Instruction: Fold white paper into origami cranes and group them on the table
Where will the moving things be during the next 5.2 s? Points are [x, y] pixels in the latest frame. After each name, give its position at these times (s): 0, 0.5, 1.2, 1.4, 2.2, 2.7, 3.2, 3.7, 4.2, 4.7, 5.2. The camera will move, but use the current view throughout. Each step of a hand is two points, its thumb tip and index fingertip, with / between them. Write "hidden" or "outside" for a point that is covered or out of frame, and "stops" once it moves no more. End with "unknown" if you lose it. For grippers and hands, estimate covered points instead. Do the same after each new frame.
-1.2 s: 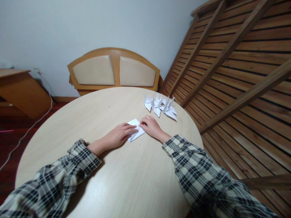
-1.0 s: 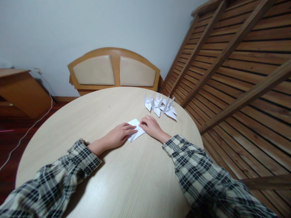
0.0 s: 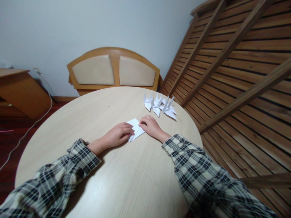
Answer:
left hand: [130, 135]/[136, 135] [132, 134]/[134, 136] [133, 138]/[135, 135] [133, 139]/[135, 135] [132, 140]/[135, 135] [133, 141]/[135, 135] [134, 139]/[135, 134] [134, 137]/[137, 129] [133, 133]/[136, 124] [122, 130]/[131, 125] [123, 130]/[130, 127]

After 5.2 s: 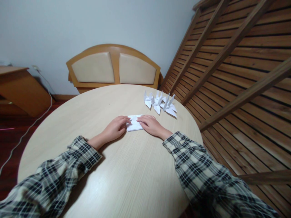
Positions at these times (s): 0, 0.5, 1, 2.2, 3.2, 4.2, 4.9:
left hand: [123, 128]/[131, 125] [126, 127]/[131, 124] stops
right hand: [140, 123]/[136, 121] [140, 123]/[135, 122] [140, 123]/[135, 123] [139, 125]/[135, 125] [139, 126]/[137, 126] [142, 128]/[138, 126] [146, 129]/[138, 127]

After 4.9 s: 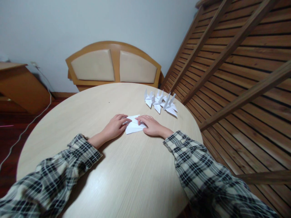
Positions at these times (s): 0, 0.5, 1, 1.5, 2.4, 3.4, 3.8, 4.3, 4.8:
left hand: [128, 124]/[131, 122] [127, 123]/[130, 121] [126, 123]/[128, 121] [130, 127]/[129, 122] [130, 125]/[131, 122] [129, 123]/[129, 125] [131, 125]/[129, 125] [132, 132]/[131, 124] [131, 133]/[130, 125]
right hand: [146, 128]/[139, 126] [144, 122]/[138, 122] [139, 125]/[135, 122] [136, 129]/[135, 123] [136, 123]/[135, 120] [140, 120]/[141, 121] [143, 121]/[140, 121] stops

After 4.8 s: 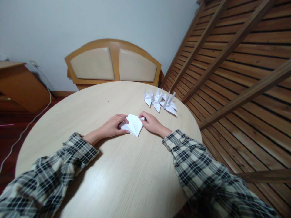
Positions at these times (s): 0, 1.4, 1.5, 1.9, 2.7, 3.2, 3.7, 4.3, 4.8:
left hand: [129, 132]/[129, 123] [125, 125]/[127, 123] [125, 125]/[127, 123] [125, 124]/[127, 122] [124, 122]/[127, 120] [123, 120]/[126, 118] [123, 117]/[124, 121] [124, 119]/[122, 123] [122, 114]/[125, 116]

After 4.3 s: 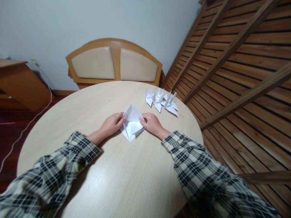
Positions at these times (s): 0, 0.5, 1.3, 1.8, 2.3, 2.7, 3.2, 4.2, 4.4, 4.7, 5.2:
partly folded white paper: [132, 123] [132, 122] [128, 126] [132, 122] [135, 123] [134, 125] [134, 125] [128, 129] [128, 129] [130, 128] [132, 125]
left hand: [126, 119]/[124, 122] [124, 114]/[127, 115] [126, 114]/[125, 120] [123, 113]/[127, 113] [128, 118]/[131, 117] [130, 121]/[132, 120] [130, 122]/[131, 121] [127, 116]/[126, 117] [127, 115]/[126, 118] [127, 116]/[127, 118] [128, 121]/[124, 122]
right hand: [140, 118]/[141, 123] [141, 118]/[141, 121] [136, 122]/[136, 124] [141, 118]/[141, 121] [140, 118]/[139, 120] [139, 118]/[138, 121] [139, 118]/[138, 121] [135, 122]/[136, 125] [135, 122]/[136, 125] [136, 121]/[137, 125] [138, 119]/[140, 122]

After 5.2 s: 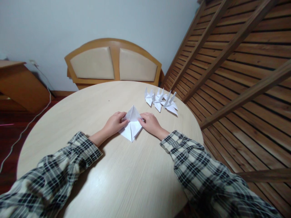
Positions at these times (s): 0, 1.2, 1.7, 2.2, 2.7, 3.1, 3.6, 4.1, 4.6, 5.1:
right hand: [138, 119]/[140, 122] [141, 122]/[136, 120] [140, 121]/[136, 120] [138, 121]/[136, 120] [136, 122]/[134, 121] [136, 123]/[133, 123] [136, 124]/[131, 124] [137, 124]/[132, 125] [140, 123]/[135, 126] [140, 127]/[134, 132]

